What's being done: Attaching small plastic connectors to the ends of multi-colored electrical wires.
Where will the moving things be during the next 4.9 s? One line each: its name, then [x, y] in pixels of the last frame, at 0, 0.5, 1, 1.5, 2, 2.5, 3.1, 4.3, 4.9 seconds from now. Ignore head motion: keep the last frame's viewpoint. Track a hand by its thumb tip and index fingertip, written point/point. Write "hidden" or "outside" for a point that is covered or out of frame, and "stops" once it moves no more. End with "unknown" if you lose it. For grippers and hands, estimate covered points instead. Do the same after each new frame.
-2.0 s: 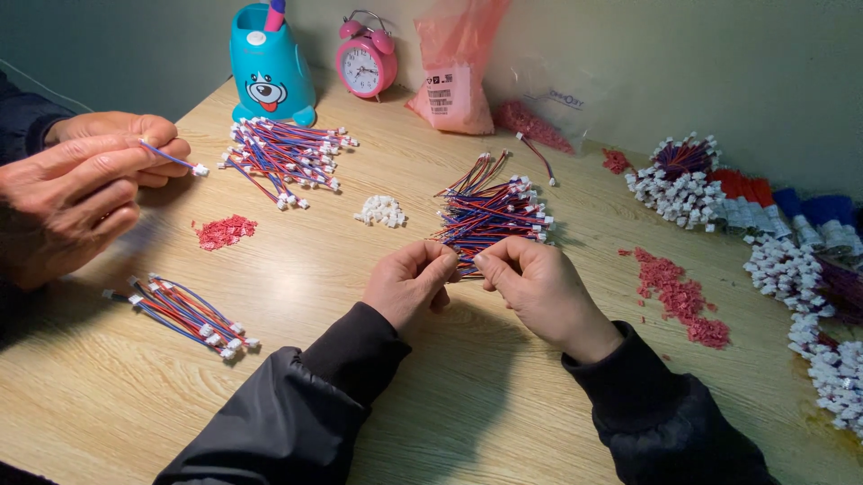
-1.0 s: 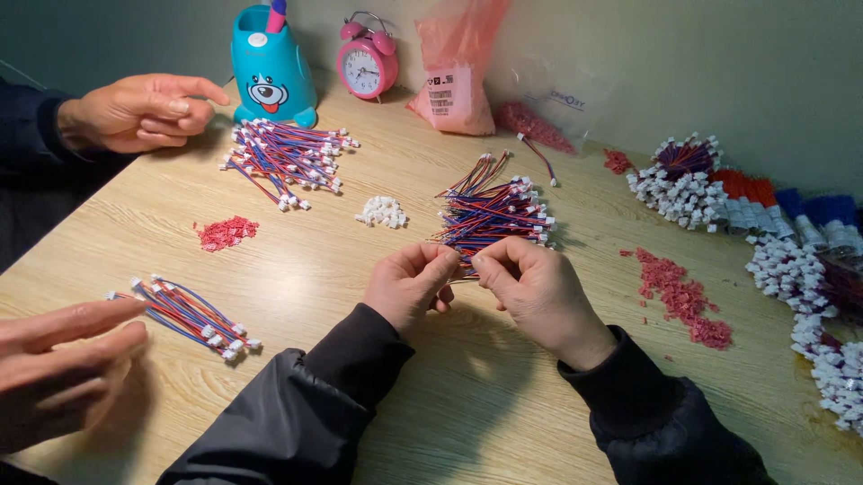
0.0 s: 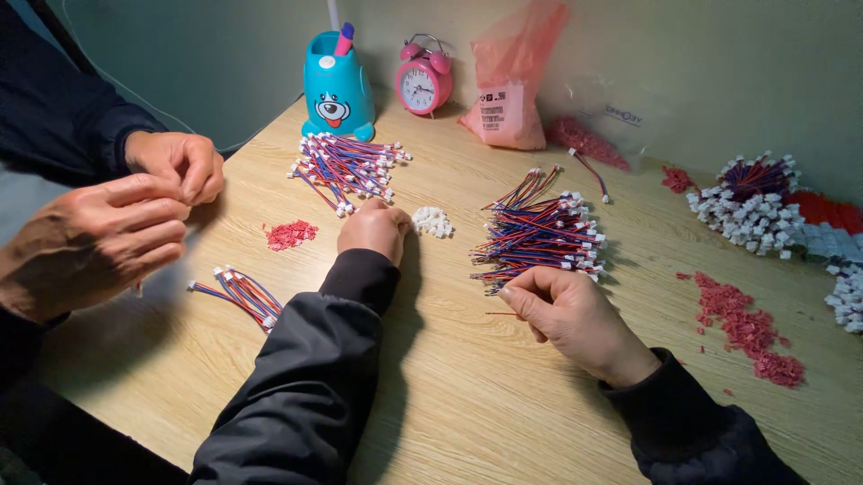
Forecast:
red, blue and orange wire harness: [510, 302] [507, 306] [509, 310] [512, 316] [511, 321] [506, 307] [504, 305] [499, 287] [494, 287]
small white plastic connector: hidden [478, 280] [489, 297] [492, 305] [493, 311] [493, 301] [492, 296] [477, 281] [478, 284]
left hand: [404, 229]/[406, 228] [474, 273]/[476, 273] [483, 294]/[490, 297] [487, 303]/[492, 309] [490, 308]/[495, 313] [488, 299]/[494, 294] [488, 294]/[492, 290] [473, 278]/[479, 282] [474, 281]/[481, 290]
right hand: [507, 293]/[503, 297] [505, 295]/[502, 295] [510, 303]/[512, 310] [512, 305]/[520, 316] [509, 317]/[526, 327] [510, 304]/[520, 316] [510, 296]/[508, 303] [494, 289]/[494, 288] [504, 292]/[512, 301]

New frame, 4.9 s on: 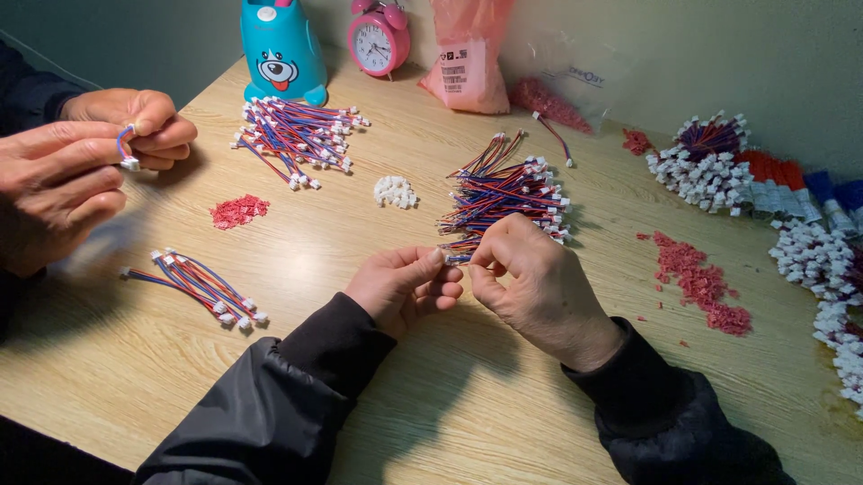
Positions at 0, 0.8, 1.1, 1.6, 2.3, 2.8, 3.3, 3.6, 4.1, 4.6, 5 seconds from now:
red, blue and orange wire harness: [461, 259] [461, 262] [459, 262] [459, 263] [461, 262] [461, 265] [484, 282] [468, 354] stops
small white plastic connector: [445, 256] [446, 261] [447, 262] [445, 263] [448, 263] [450, 266] [444, 274] [413, 331] stops
red, blue and orange wire harness: hidden hidden hidden hidden hidden hidden hidden hidden [518, 231] [511, 251] [503, 257]
left hand: [441, 253]/[448, 262] [443, 254]/[448, 267] [443, 255]/[450, 268] [444, 256]/[450, 269] [446, 255]/[451, 269] [448, 259]/[450, 271] [437, 266]/[437, 277] [428, 297]/[426, 297] [486, 241]/[491, 229] [502, 252]/[508, 246] [487, 262]/[491, 261]
right hand: [472, 263]/[480, 272] [468, 266]/[479, 274] [469, 266]/[478, 272] [465, 268]/[475, 272] [469, 265]/[480, 273] [466, 263]/[474, 277] [500, 249]/[495, 249] [553, 251]/[551, 240] [552, 242]/[550, 230] [506, 252]/[497, 238] [518, 252]/[517, 242]

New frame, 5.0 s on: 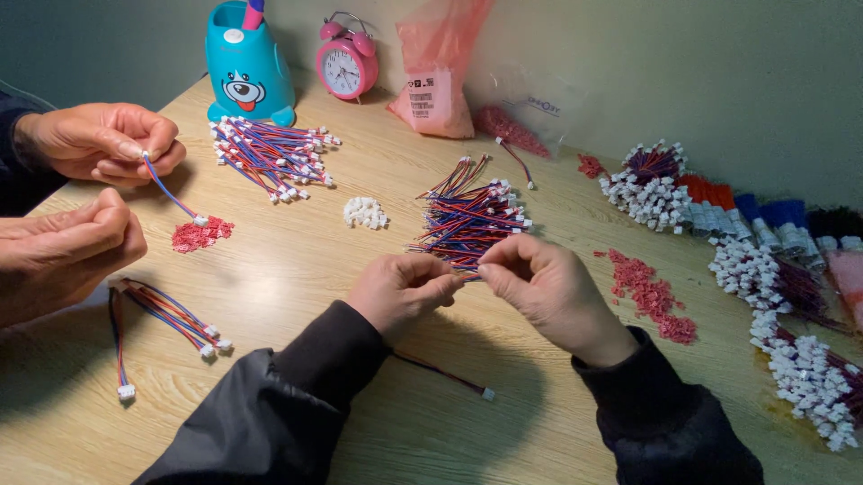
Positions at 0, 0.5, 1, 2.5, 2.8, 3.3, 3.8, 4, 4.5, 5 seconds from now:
red, blue and orange wire harness: [471, 275] [455, 287] [453, 278] [464, 292] [465, 293] [459, 302] [456, 300] [453, 303] [452, 307] [460, 305]
left hand: [456, 280]/[459, 279] [442, 291]/[440, 292] [438, 273]/[437, 265] [367, 235]/[377, 216] [354, 239]/[360, 236] [323, 249]/[326, 228] [401, 225]/[395, 207] [388, 245]/[389, 239] [389, 266]/[391, 247] [403, 256]/[400, 250]
right hand: [485, 269]/[484, 259] [466, 273]/[461, 272] [471, 276]/[468, 280] [460, 283]/[461, 289] [459, 285]/[459, 290] [458, 292]/[454, 294] [455, 294]/[452, 295] [454, 295]/[450, 296] [451, 298]/[448, 299] [457, 295]/[456, 297]

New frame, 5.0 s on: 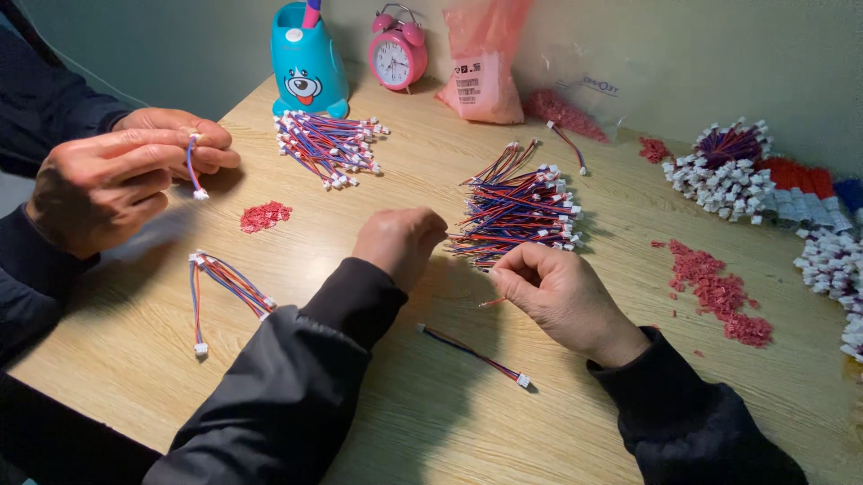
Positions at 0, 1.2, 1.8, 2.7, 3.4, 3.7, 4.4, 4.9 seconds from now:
red, blue and orange wire harness: [496, 286] [487, 291] [488, 297] [486, 288] [483, 290] [481, 286] [488, 276] [475, 270]
small white plastic connector: hidden [472, 279] [477, 283] [477, 275] [477, 277] [476, 277] [462, 270] [460, 267]
left hand: [444, 238]/[441, 233] [467, 268]/[477, 267] [473, 274]/[479, 269] [475, 273]/[476, 267] [478, 275]/[478, 271] [476, 275]/[477, 271] [457, 257]/[457, 254] [457, 256]/[458, 248]
right hand: [493, 275]/[493, 277] [490, 285]/[493, 289] [492, 288]/[496, 291] [491, 281]/[493, 285] [484, 276]/[487, 283] [480, 275]/[484, 282] [473, 273]/[473, 271] [476, 273]/[479, 269]

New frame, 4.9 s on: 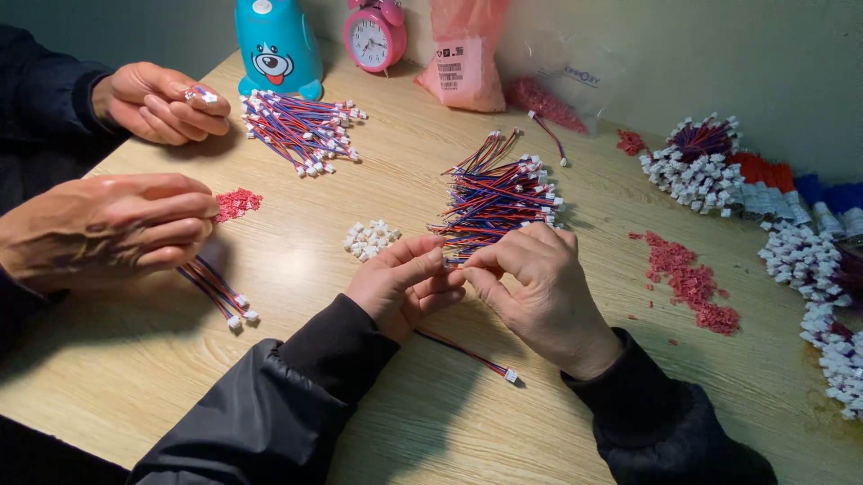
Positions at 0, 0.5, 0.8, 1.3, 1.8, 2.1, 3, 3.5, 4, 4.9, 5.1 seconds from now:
red, blue and orange wire harness: [461, 267] [464, 264] [466, 263] [467, 263] [468, 266] [471, 267] [451, 395] stops
red, blue and orange wire harness: hidden hidden hidden hidden hidden hidden hidden [500, 242] [498, 275] [485, 280] [478, 292]
left hand: [442, 251]/[442, 243] [445, 253]/[446, 243] [445, 255]/[446, 244] [444, 255]/[445, 243] [445, 257]/[446, 245] [449, 261]/[451, 249] [458, 301]/[452, 304] [461, 288]/[458, 285] [501, 283]/[503, 260] [457, 280]/[457, 278] [468, 291]/[469, 285]
right hand: [463, 271]/[467, 267] [472, 266]/[478, 272] [469, 272]/[475, 273] [471, 259]/[478, 273] [467, 263]/[476, 273] [466, 262]/[475, 277] [528, 260]/[535, 259] [527, 243]/[528, 235] [513, 293]/[512, 285] [511, 286]/[512, 270] [485, 294]/[489, 301]

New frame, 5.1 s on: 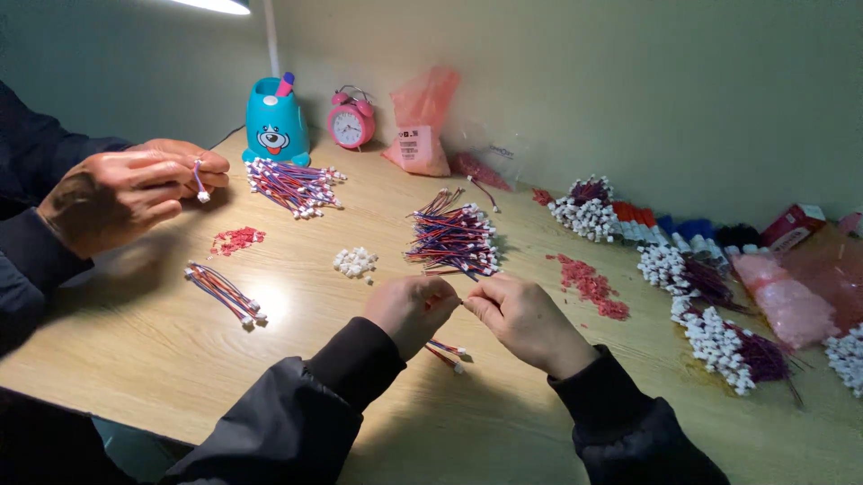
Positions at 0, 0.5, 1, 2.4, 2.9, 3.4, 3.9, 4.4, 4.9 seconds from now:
red, blue and orange wire harness: [461, 300] [461, 285] [457, 279] stops
left hand: [453, 302]/[453, 297] [452, 290]/[450, 283] [444, 280]/[443, 280] [439, 275]/[442, 277] [449, 282]/[449, 285] [449, 283]/[444, 287] [446, 279]/[443, 275] [439, 276]/[443, 269] [438, 274]/[442, 270]
right hand: [468, 299]/[471, 306] [471, 291]/[477, 297] [473, 282]/[471, 287] [463, 279]/[464, 288] [454, 285]/[455, 292] [459, 280]/[459, 286] stops

